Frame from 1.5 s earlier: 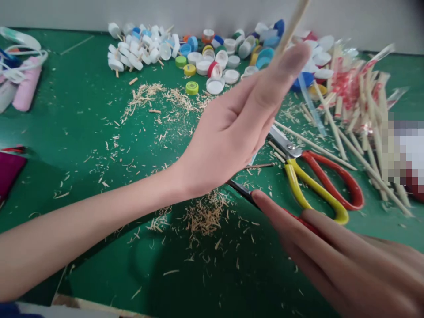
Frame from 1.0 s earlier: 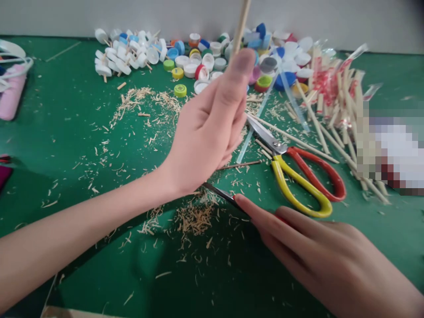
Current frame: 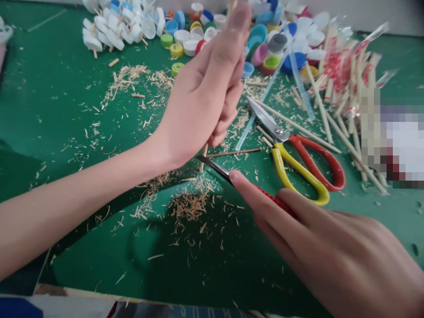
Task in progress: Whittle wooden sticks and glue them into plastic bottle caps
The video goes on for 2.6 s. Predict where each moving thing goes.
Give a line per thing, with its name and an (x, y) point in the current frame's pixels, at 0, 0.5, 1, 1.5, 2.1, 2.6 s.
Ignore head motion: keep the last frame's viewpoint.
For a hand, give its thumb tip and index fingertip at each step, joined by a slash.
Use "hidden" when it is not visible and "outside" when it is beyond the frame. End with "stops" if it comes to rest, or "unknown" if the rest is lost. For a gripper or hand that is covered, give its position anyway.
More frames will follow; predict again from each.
wooden stick: (221, 79) hidden (231, 66) (228, 84) (232, 95) (223, 75)
right hand: (288, 222)/(240, 179) (283, 220)/(240, 183) (269, 207)/(243, 176) (258, 202)/(239, 167) (265, 210)/(242, 172) (265, 209)/(241, 179)

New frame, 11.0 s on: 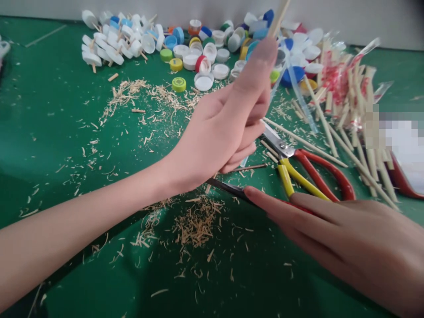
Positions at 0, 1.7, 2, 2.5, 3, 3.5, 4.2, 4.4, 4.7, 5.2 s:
wooden stick: (249, 88) (226, 123) (226, 124) (225, 114) (239, 113) (241, 115) (242, 113) stops
red and black utility knife: (255, 201) (254, 200) (253, 203) (251, 201) (252, 207) (250, 218) (255, 213) (251, 212) (253, 213) (259, 223)
left hand: (275, 47)/(232, 116) (243, 69)/(220, 120) (241, 67)/(215, 117) (191, 56)/(213, 99) (232, 78)/(247, 116) (172, 122)/(240, 147) (258, 72)/(265, 128) unknown
right hand: (292, 226)/(253, 190) (287, 226)/(257, 188) (279, 224)/(250, 189) (281, 231)/(253, 199) (282, 231)/(252, 196) (278, 245)/(251, 211) (284, 238)/(251, 203) (274, 237)/(246, 199) (284, 239)/(253, 204) (295, 247)/(254, 212)

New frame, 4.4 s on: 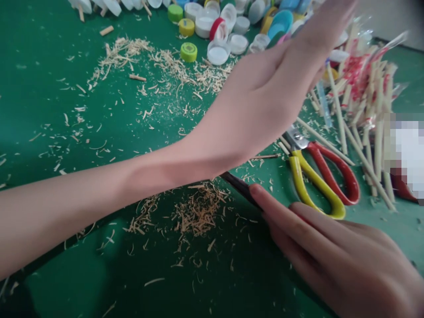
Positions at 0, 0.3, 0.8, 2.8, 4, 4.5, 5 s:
wooden stick: (265, 89) (264, 89) (290, 68) (228, 23) (228, 34) (236, 33) (250, 27)
red and black utility knife: (262, 203) (263, 204) (268, 215) (259, 182) (239, 169) hidden hidden
right hand: (282, 229)/(261, 188) (293, 232)/(270, 194) (303, 241)/(265, 203) (286, 204)/(249, 165) (260, 182)/(226, 152) unknown

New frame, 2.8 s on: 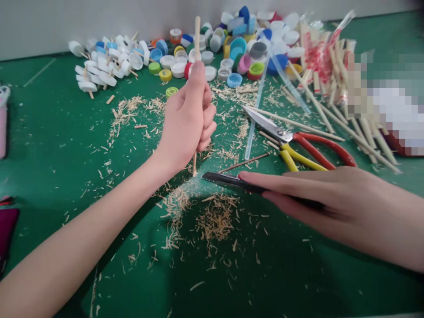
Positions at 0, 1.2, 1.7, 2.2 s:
wooden stick: (196, 95) (198, 96) (203, 93) (210, 95)
red and black utility knife: (255, 186) (237, 179) hidden hidden
left hand: (213, 55)/(200, 106) (212, 64)/(199, 107) (215, 68)/(202, 108) (233, 66)/(224, 109)
right hand: (278, 200)/(244, 174) (256, 186)/(223, 168) unknown

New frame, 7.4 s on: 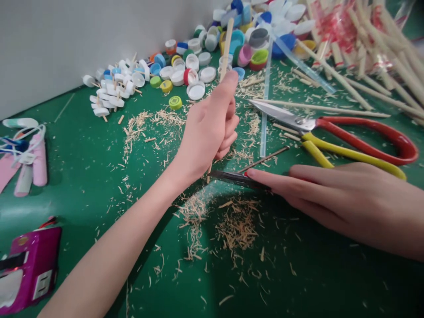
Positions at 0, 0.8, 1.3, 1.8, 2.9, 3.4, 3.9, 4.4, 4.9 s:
wooden stick: (219, 101) (215, 110) (215, 113) (216, 115) (216, 115) (212, 114) stops
left hand: (238, 69)/(217, 120) (236, 55)/(218, 121) (238, 58)/(223, 120) (231, 61)/(219, 119) (236, 59)/(218, 119) (229, 57)/(215, 119) (230, 55)/(215, 120) (223, 59)/(212, 120) (227, 67)/(214, 121)
right hand: (287, 195)/(251, 172) (280, 200)/(246, 174) (282, 196)/(245, 175) (280, 193)/(245, 174) (281, 199)/(243, 177) (280, 194)/(244, 174) (284, 196)/(244, 174) (278, 197)/(242, 182) (281, 194)/(245, 173)

